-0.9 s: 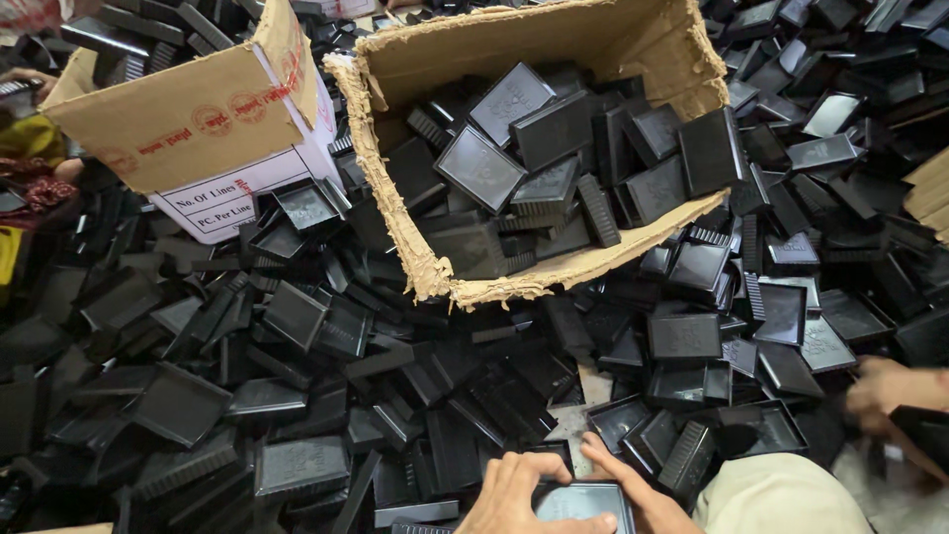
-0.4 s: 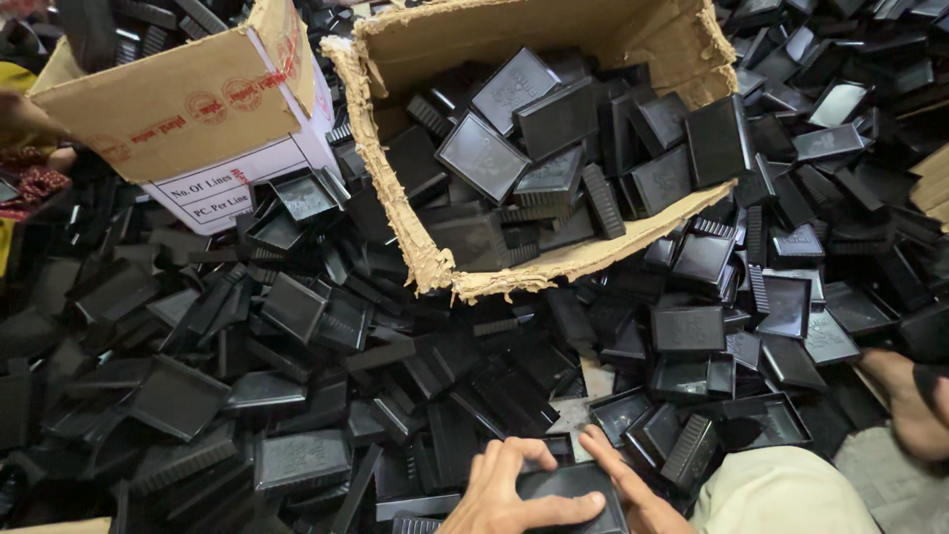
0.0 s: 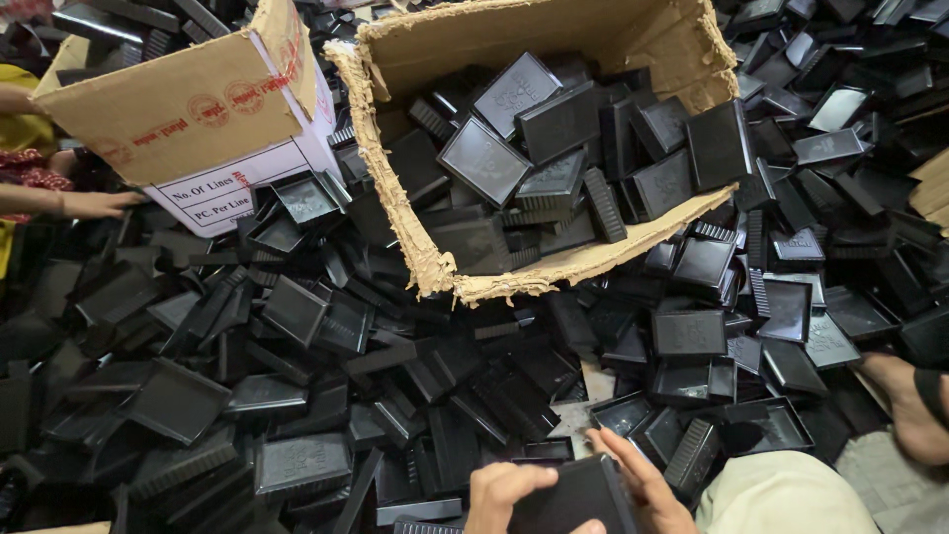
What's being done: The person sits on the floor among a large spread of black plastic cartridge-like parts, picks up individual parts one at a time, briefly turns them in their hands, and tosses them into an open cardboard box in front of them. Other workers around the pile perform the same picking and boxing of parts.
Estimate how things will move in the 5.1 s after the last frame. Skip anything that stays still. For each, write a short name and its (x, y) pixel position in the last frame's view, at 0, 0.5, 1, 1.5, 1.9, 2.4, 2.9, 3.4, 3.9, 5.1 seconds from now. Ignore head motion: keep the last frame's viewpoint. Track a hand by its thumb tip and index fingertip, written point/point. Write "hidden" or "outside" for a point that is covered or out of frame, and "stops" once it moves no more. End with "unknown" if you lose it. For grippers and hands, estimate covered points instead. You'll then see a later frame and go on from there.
black plastic case with ribbed edge: (572, 501) (577, 500) (571, 490) (564, 484) (564, 491) (586, 474) (484, 91) stops
black plastic case lid: hidden hidden hidden hidden hidden hidden hidden hidden (494, 471) (546, 451)
black plastic case tray: hidden hidden hidden hidden hidden hidden (543, 480) (545, 482) (562, 493) (544, 464)
left hand: (588, 522)/(546, 481) (589, 518)/(543, 478) (592, 516)/(553, 468) (578, 524)/(582, 508) (585, 517)/(562, 480) (554, 499)/(552, 473) (381, 376)/(378, 355) (374, 465)/(370, 454) (466, 461)/(475, 424) (520, 486)/(507, 435)
right hand: (625, 490)/(606, 438) (626, 499)/(607, 453) (621, 496)/(602, 438) (602, 502)/(589, 433) (608, 500)/(599, 440) (642, 499)/(616, 444) (647, 285)/(641, 264) (561, 508)/(544, 445) (583, 497)/(566, 428) (583, 469)/(569, 433)

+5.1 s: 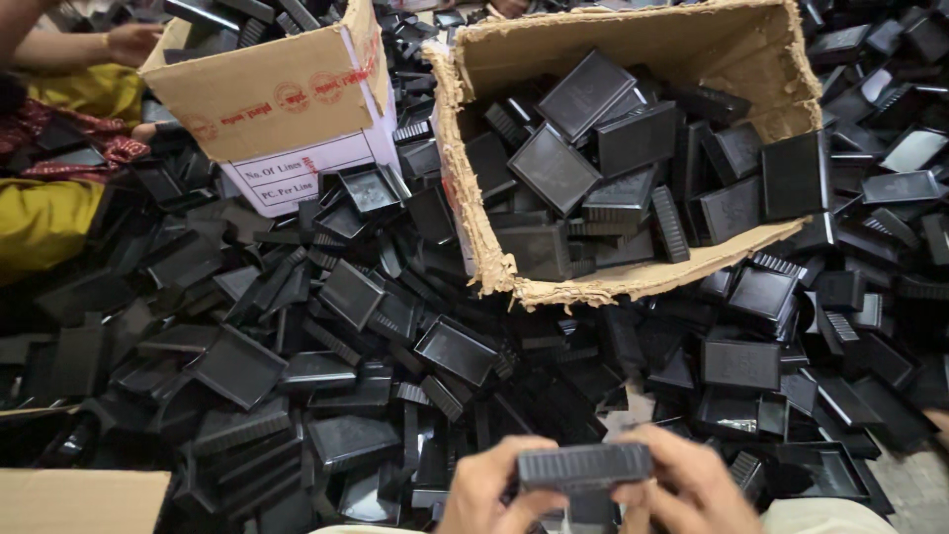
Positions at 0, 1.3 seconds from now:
black plastic case lid: (583, 461) (723, 149)
black plastic case tray: (584, 473) (723, 154)
left hand: (558, 492)/(547, 440) (407, 387)/(446, 372)
right hand: (621, 484)/(609, 446) (557, 487)/(586, 446)

